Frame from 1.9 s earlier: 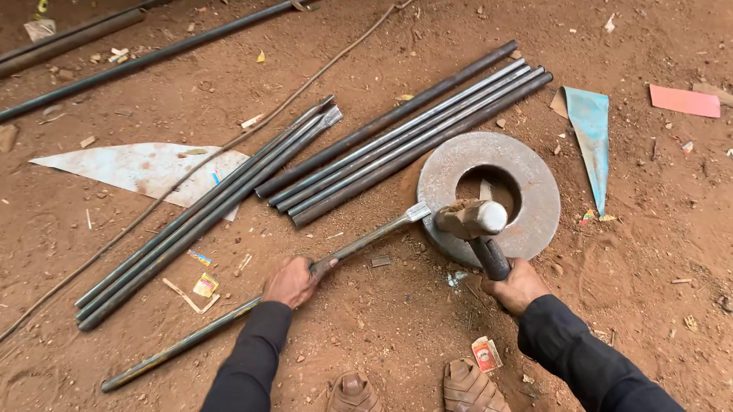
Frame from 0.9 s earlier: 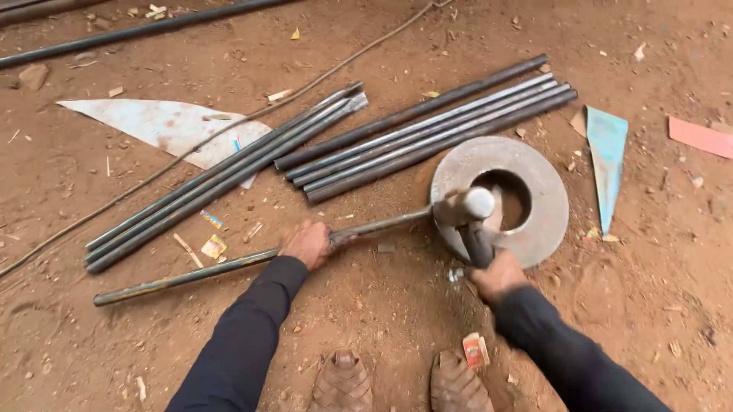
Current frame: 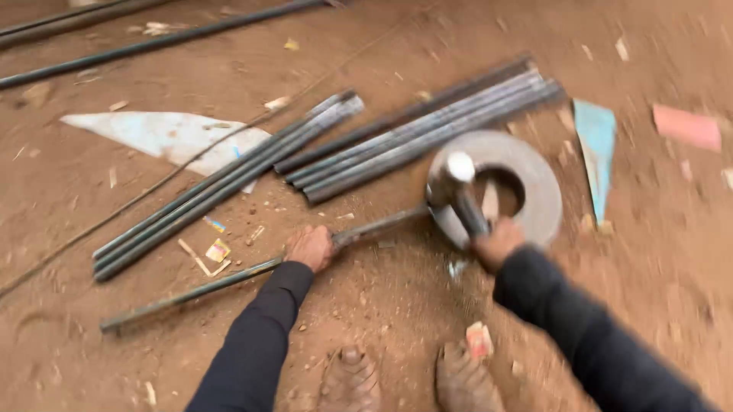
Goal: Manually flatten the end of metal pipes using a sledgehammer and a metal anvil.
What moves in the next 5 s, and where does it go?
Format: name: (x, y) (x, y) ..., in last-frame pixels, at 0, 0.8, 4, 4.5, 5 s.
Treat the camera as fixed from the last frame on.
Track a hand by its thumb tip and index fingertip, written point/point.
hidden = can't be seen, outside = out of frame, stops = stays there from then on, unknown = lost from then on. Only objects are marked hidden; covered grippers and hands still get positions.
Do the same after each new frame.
short-handled sledgehammer: (462, 200) (484, 222) (492, 259) (492, 254) (491, 247)
rust-streaked steel pipe with flattened end: (275, 265) (276, 273) (209, 180) stops
dark blue-grey steel pipe: (412, 126) (412, 126) (412, 126) (412, 126) (413, 142)
left hand: (331, 253)/(327, 250) (350, 247)/(321, 258) (324, 187)/(314, 171) (323, 192)/(312, 169) (365, 186)/(343, 192)
right hand: (471, 245)/(485, 242) (478, 269)/(486, 269) (507, 300)/(516, 280) unknown

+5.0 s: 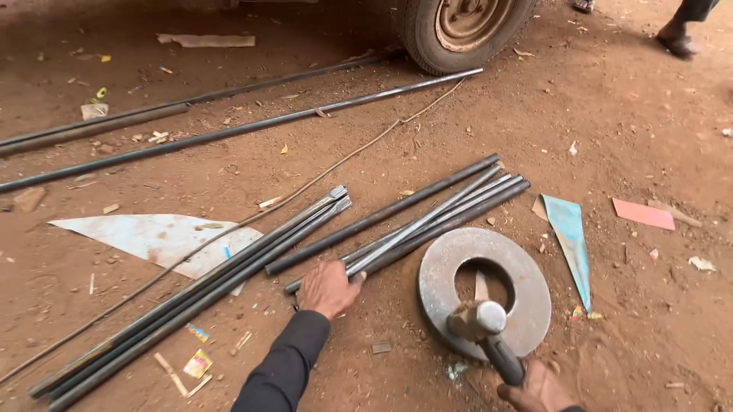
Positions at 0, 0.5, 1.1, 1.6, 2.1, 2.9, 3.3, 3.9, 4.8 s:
short-handled sledgehammer: (489, 338) (478, 336) (478, 339) (479, 337) (485, 339) (491, 341) (492, 342) (489, 341) (487, 315)
dark blue-grey steel pipe: (403, 235) (368, 333) (309, 359) (284, 375) (274, 384) (279, 379) (282, 379) (274, 385) (256, 358)
left hand: (359, 280)/(337, 286) (275, 398)/(258, 392) (265, 393)/(249, 382) (326, 351)/(312, 357) (333, 342)/(307, 374) (336, 338)/(310, 370) (352, 357)/(323, 363) (358, 339)/(333, 362) (353, 327)/(321, 343)
right hand: (504, 389)/(514, 367) (489, 383)/(507, 372) (484, 384)/(500, 375) (485, 384)/(507, 381) (490, 386)/(512, 380) (496, 389)/(509, 378) (495, 387)/(507, 385) (496, 388)/(511, 387) (493, 376)/(496, 357)

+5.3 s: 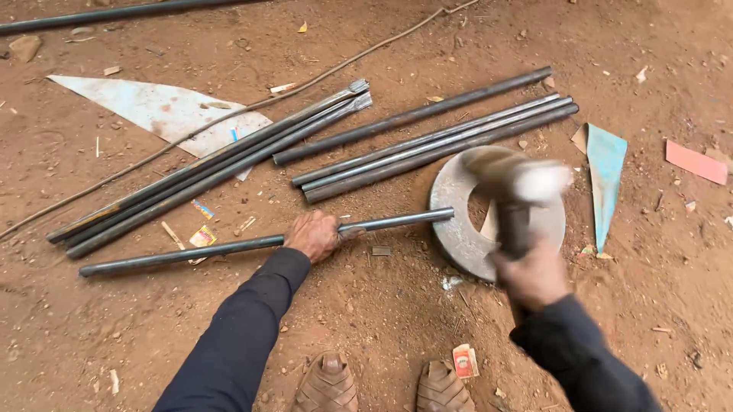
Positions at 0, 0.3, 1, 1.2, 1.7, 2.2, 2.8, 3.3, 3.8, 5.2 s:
short-handled sledgehammer: (513, 209) (492, 218) (470, 224) (476, 227) (623, 169) (513, 173) (472, 228) (672, 190) (474, 208) (619, 142)
dark blue-grey steel pipe: (267, 241) (266, 237) (268, 243) (268, 246) (267, 249) (258, 244) (260, 256) (259, 250) (253, 249) (252, 252)
left hand: (359, 232)/(331, 236) (338, 220)/(329, 231) (342, 223)/(332, 225) (339, 228)/(333, 226) (352, 232)/(333, 238) (332, 226)/(326, 232) (338, 231)/(331, 232) (330, 228)/(324, 240) (337, 230)/(332, 230) (339, 236)/(325, 242)
right hand: (492, 256)/(506, 231) (484, 269)/(488, 255) (473, 277)/(480, 254) (483, 273)/(493, 264) (555, 193)/(557, 195) (504, 239)/(516, 229) (472, 266)/(484, 267) (626, 164)/(636, 168) (484, 257)/(490, 252) (485, 256)/(497, 231)

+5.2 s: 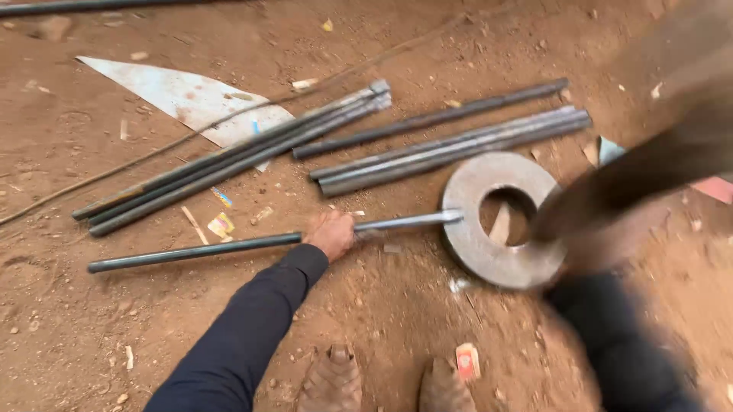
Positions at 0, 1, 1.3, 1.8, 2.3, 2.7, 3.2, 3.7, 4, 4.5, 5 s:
short-handled sledgehammer: (653, 154) (477, 221) (526, 159) (515, 231) (702, 121) (488, 221) outside (499, 224) (651, 123) (491, 214) outside
dark blue-grey steel pipe: (276, 240) (276, 247) (279, 242) (284, 247) (284, 243) (287, 246) (281, 246) (297, 264) (277, 254) (273, 239) (276, 241)
left hand: (361, 230)/(346, 235) (351, 232)/(345, 231) (359, 230)/(348, 227) (357, 233)/(351, 231) (362, 227)/(352, 228) (360, 231)/(350, 234) (382, 233)/(349, 236) (365, 238)/(359, 237) (374, 233)/(352, 235) (365, 222)/(354, 220) (382, 231)/(348, 232)
right hand: (509, 258)/(522, 235) (477, 269)/(493, 269) (527, 213)/(529, 219) (520, 234)/(538, 214) (635, 195)/(631, 209) (499, 256)/(521, 234) (647, 197)/(633, 192) (495, 258)/(507, 250) (606, 208)/(600, 219) (498, 260)/(511, 264) (670, 178)/(671, 183)

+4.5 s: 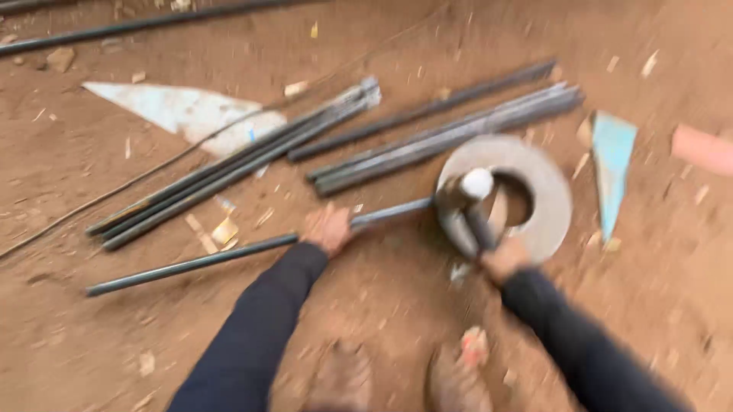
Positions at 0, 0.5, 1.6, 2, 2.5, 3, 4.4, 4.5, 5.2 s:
short-handled sledgehammer: (474, 212) (693, 114) (493, 229) (493, 262) (487, 266) stops
dark blue-grey steel pipe: (270, 245) (273, 247) (282, 254) (286, 253) (300, 255) (304, 261) (292, 257) stops
left hand: (357, 225)/(346, 224) (372, 233)/(341, 236) (380, 238)/(346, 245) (372, 235)/(348, 239) (363, 246)/(349, 237) (359, 248)/(340, 249) (353, 241)/(329, 255) stops
right hand: (483, 255)/(496, 259) (619, 166)/(620, 170) (490, 273)/(498, 272) (486, 308)/(495, 310) (482, 308)/(505, 307) (481, 309)/(501, 307) (481, 310)/(499, 309) (481, 310)/(499, 310) (480, 310)/(498, 303)

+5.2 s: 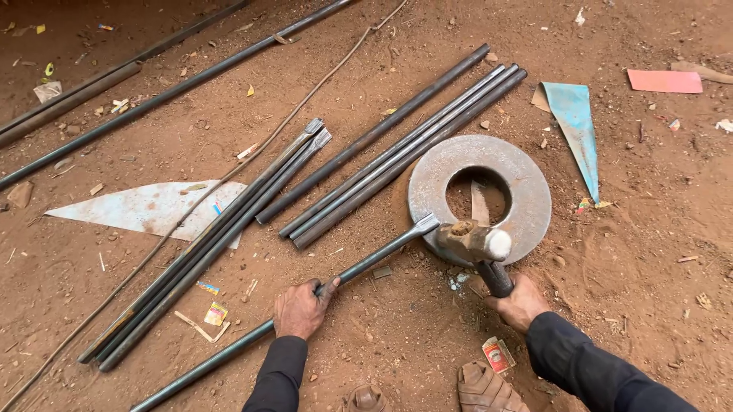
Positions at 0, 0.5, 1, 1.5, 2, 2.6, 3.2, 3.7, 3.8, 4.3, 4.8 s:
short-handled sledgehammer: (483, 259) (483, 256) (479, 244) (476, 247) (589, 119) (465, 235) (580, 128) (482, 165) (544, 87) (457, 227) (635, 133)
dark blue-grey steel pipe: (285, 317) (284, 317) (283, 318) (280, 318) (273, 320) (282, 322) (282, 325) (276, 322) (274, 322) (286, 328) (273, 333)
left hand: (338, 280)/(323, 299) (338, 279)/(321, 296) (355, 275)/(338, 294) (362, 271)/(339, 288) (365, 268)/(337, 286) (355, 282)/(344, 281) (362, 279)/(343, 290) (352, 275)/(338, 287) (356, 272)/(339, 288) (355, 277)/(348, 276) (363, 281)/(338, 297)
right hand: (487, 301)/(504, 287) (487, 301)/(503, 289) (492, 297)/(508, 291) (482, 299)/(491, 278) (556, 218)/(557, 199) (477, 287)/(478, 276) (534, 142)/(519, 158) (491, 234)/(501, 227) (532, 191)/(545, 182) (471, 267)/(484, 253) (574, 136)/(587, 135)

